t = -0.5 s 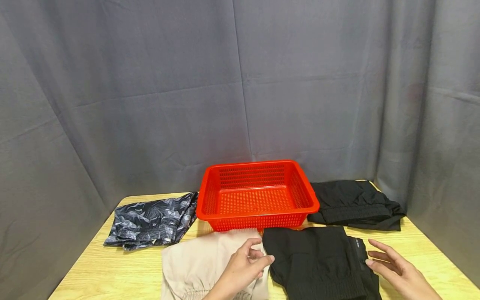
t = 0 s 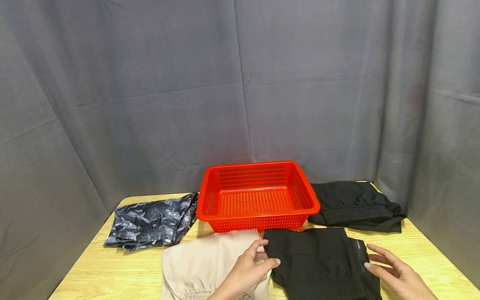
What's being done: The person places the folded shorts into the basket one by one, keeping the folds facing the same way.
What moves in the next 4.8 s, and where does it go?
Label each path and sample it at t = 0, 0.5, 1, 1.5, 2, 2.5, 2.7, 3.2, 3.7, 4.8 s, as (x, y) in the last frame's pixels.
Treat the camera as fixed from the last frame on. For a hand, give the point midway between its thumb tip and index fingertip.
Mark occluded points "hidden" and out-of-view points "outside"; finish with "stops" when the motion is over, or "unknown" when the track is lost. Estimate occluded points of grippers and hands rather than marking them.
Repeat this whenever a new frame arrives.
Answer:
left hand: (272, 244) (278, 244) (285, 246) (290, 247) (291, 245) (294, 248) (294, 249) (295, 250) (293, 250) (289, 244)
right hand: (361, 246) (357, 249) (352, 252) (349, 250) (348, 248) (344, 249) (343, 248) (342, 250) (343, 251) (345, 243)

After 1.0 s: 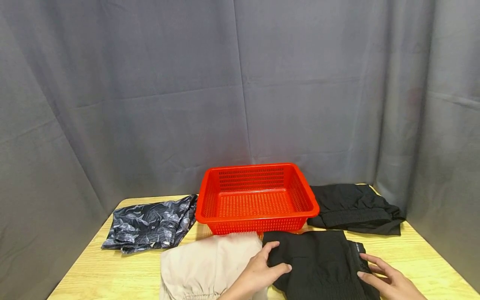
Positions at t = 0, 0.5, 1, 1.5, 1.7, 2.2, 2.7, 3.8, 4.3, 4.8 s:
folded black shorts: (321, 269) (321, 269) (320, 268) (321, 268) (321, 268) (322, 270) (322, 270) (321, 266) (315, 260) (309, 254)
left hand: (284, 249) (289, 250) (290, 248) (293, 251) (294, 251) (294, 253) (293, 252) (288, 247) (283, 243) (276, 236)
right hand: (352, 255) (349, 253) (347, 251) (343, 252) (342, 251) (341, 253) (342, 254) (344, 246) (341, 242) (335, 235)

